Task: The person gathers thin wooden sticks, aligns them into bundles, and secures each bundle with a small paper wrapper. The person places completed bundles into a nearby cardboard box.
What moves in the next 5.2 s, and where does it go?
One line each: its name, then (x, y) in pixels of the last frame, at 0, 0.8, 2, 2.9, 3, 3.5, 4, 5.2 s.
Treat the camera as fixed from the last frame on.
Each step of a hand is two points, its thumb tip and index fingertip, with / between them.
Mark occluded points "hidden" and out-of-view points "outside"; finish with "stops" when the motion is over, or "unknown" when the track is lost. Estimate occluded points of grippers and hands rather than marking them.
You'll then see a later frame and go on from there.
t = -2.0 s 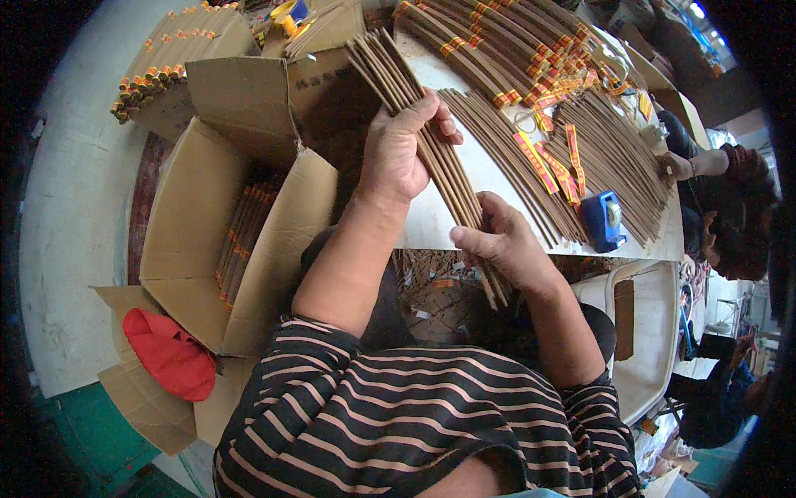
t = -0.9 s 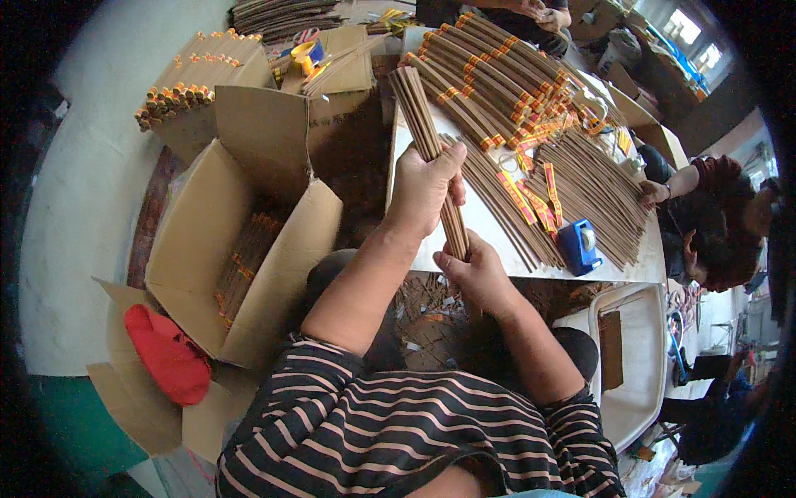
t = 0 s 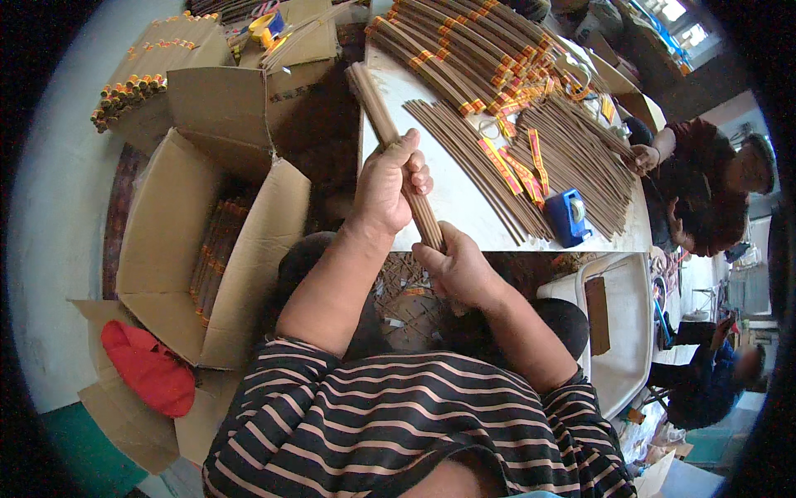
bundle of thin wooden sticks: (408, 181) (408, 185) (423, 198) (433, 114) (459, 90) (467, 108) (447, 108) (387, 218)
left hand: (407, 128)/(404, 157) (404, 129)/(398, 154) (415, 150)/(422, 161) (463, 109)/(458, 111) (505, 108)/(493, 95) (522, 112)/(513, 89) (491, 46)/(472, 61) (390, 158)/(384, 175)
right hand: (418, 248)/(427, 250) (495, 198)/(510, 187) (487, 200)/(492, 195) (424, 208)/(438, 180) (427, 185)/(434, 160) (425, 161)/(428, 143) (431, 195)/(441, 190) (391, 281)/(403, 273)

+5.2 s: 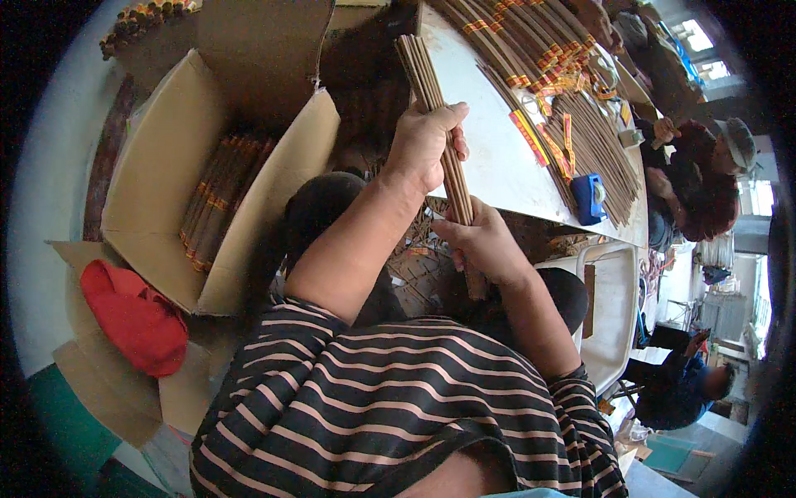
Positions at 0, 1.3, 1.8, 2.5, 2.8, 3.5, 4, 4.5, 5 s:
bundle of thin wooden sticks: (449, 159) (458, 171) (460, 176) (457, 174) (457, 176) (456, 173) (456, 169) stops
left hand: (466, 102)/(456, 117) (475, 106)/(462, 129) (476, 111)/(462, 128) (471, 112)/(457, 116) (466, 108)/(455, 119) (473, 110)/(455, 122) (475, 111)/(460, 127) (472, 114)/(457, 122) (475, 119)/(461, 123)
right hand: (440, 225)/(452, 218) (446, 241)/(455, 234) (445, 243)/(457, 238) (446, 246)/(457, 240) (446, 249)/(454, 243) (445, 239)/(449, 237) (444, 230)/(454, 229) (455, 217)/(472, 215) (451, 225)/(462, 224)

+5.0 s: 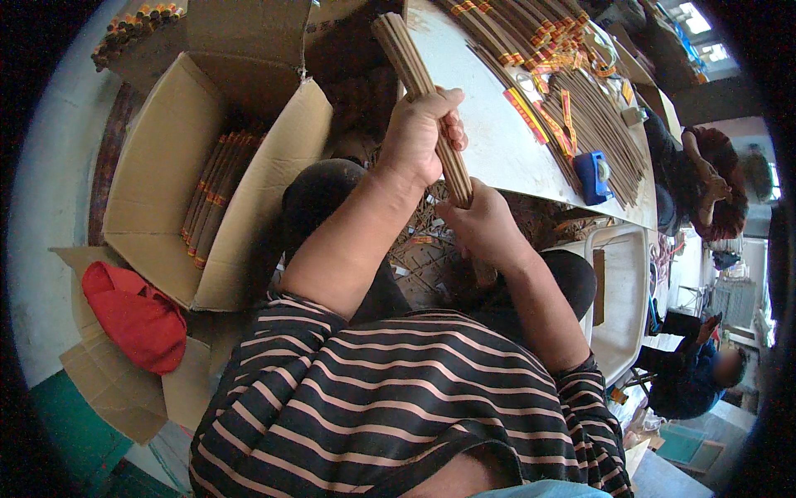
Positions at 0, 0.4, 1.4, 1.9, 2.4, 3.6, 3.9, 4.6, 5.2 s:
bundle of thin wooden sticks: (444, 144) (439, 145) (424, 132) (424, 132) (435, 135) (441, 147) (440, 145) (451, 147) (439, 143)
left hand: (461, 96)/(446, 101) (450, 90)/(438, 93) (424, 78)/(418, 102) (431, 82)/(421, 103) (446, 78)/(435, 102) (439, 75)/(433, 98) (443, 72)/(432, 100) (444, 79)/(454, 100) (454, 87)/(446, 109)
right hand: (444, 209)/(457, 207) (436, 215)/(447, 214) (471, 192)/(468, 185) (458, 202)/(470, 189) (431, 214)/(445, 208) (446, 222)/(455, 229) (435, 228)/(445, 228) (457, 225)/(461, 226) (436, 217)/(445, 213)

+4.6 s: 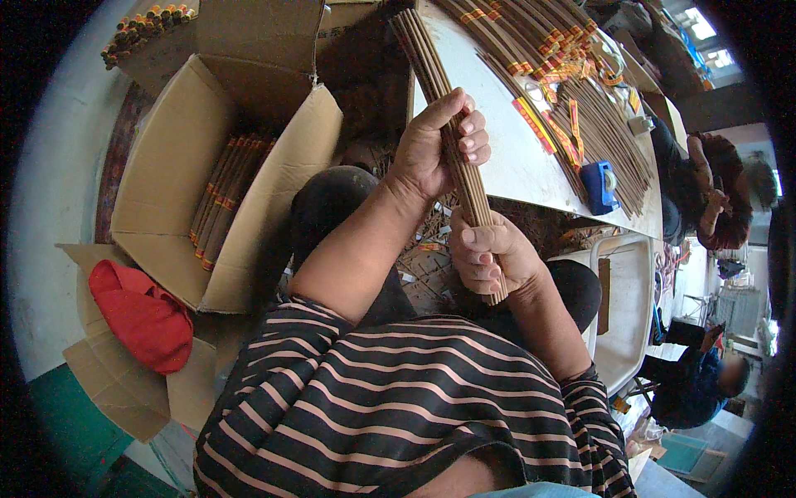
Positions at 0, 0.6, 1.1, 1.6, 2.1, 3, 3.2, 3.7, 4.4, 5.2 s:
bundle of thin wooden sticks: (461, 157) (450, 151) (455, 154) (443, 137) (442, 137) (420, 121) (417, 116) (427, 130) (431, 118) (435, 117)
left hand: (455, 88)/(465, 110) (465, 96)/(456, 118) (462, 90)/(451, 115) (460, 88)/(448, 116) (450, 79)/(440, 109) (414, 55)/(404, 90) (422, 62)/(413, 94) (433, 67)/(421, 102) (448, 77)/(446, 104) (451, 79)/(450, 106)
right hand: (466, 234)/(469, 235) (445, 225)/(454, 222) (454, 234)/(452, 230) (463, 206)/(480, 199) (469, 210)/(480, 206) (519, 166)/(525, 163) (474, 166)/(484, 152) (435, 203)/(449, 206) (455, 190)/(471, 180) (459, 188)/(469, 184)

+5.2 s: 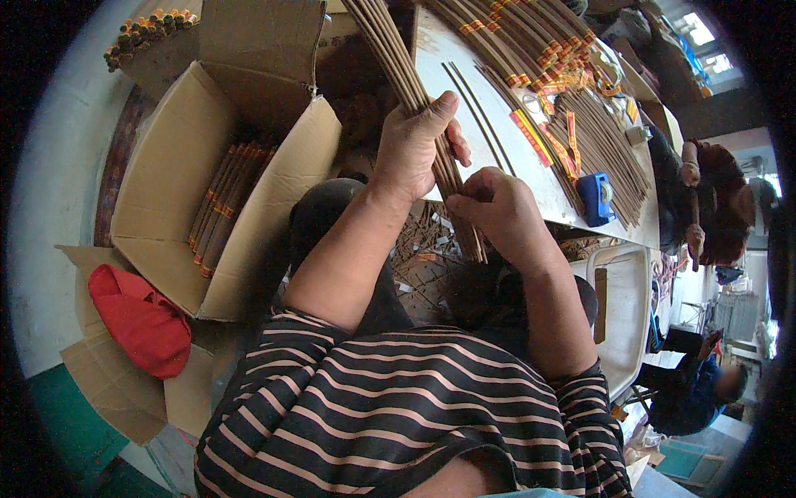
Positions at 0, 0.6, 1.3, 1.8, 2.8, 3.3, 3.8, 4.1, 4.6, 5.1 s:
bundle of thin wooden sticks: (433, 132) (381, 113) (411, 126) (415, 142) (418, 135) (370, 120) (400, 136) (426, 145) (427, 151) (432, 152)
few thin wooden sticks: hidden (469, 188) (505, 138) (503, 129) stops
thin wooden stick: hidden hidden hidden hidden hidden (467, 184) (519, 127) stops
left hand: (450, 95)/(448, 121) (370, 61)/(376, 91) (416, 73)/(408, 104) (416, 72)/(410, 107) (425, 76)/(424, 121) (334, 54)/(344, 84) (381, 65)/(377, 100) (422, 79)/(415, 113) (426, 76)/(419, 108) (434, 79)/(427, 114)
right hand: (455, 202)/(466, 199) (515, 260)/(517, 249) (518, 167)/(525, 163) (422, 221)/(434, 222) (450, 202)/(460, 197) (530, 260)/(534, 249) (524, 162)/(534, 159) (424, 218)/(419, 222) (421, 219)/(433, 226) (424, 211)/(434, 221)

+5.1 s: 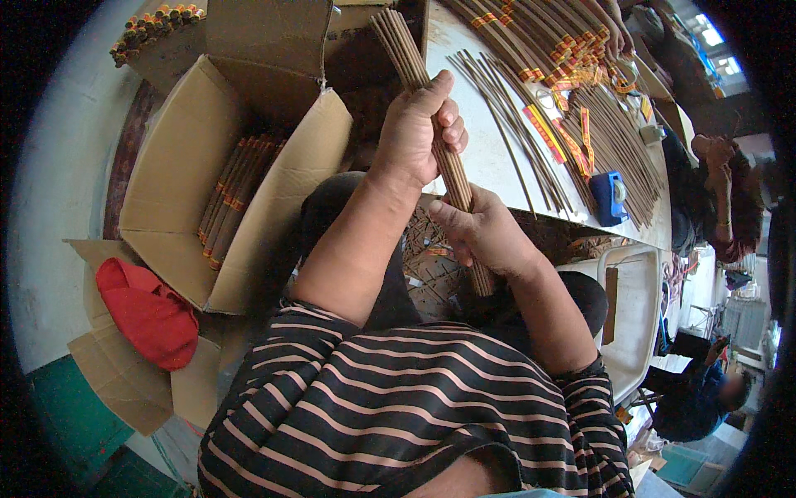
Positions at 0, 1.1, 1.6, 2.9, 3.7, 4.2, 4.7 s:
bundle of thin wooden sticks: (442, 147) (439, 146) (436, 140) (431, 129) (401, 126) (423, 132) (429, 134)
pair of thin wooden sticks: hidden hidden hidden hidden (489, 113) (472, 117) (444, 131)
left hand: (443, 72)/(436, 107) (426, 69)/(429, 106) (427, 70)/(431, 102) (431, 74)/(432, 109) (361, 53)/(380, 82) (379, 58)/(416, 88) (394, 64)/(432, 93)
right hand: (433, 207)/(443, 218) (436, 214)/(448, 221) (447, 197)/(469, 201) (457, 189)/(469, 181) (507, 197)/(516, 197) (492, 185)/(499, 185) (457, 178)/(466, 178)

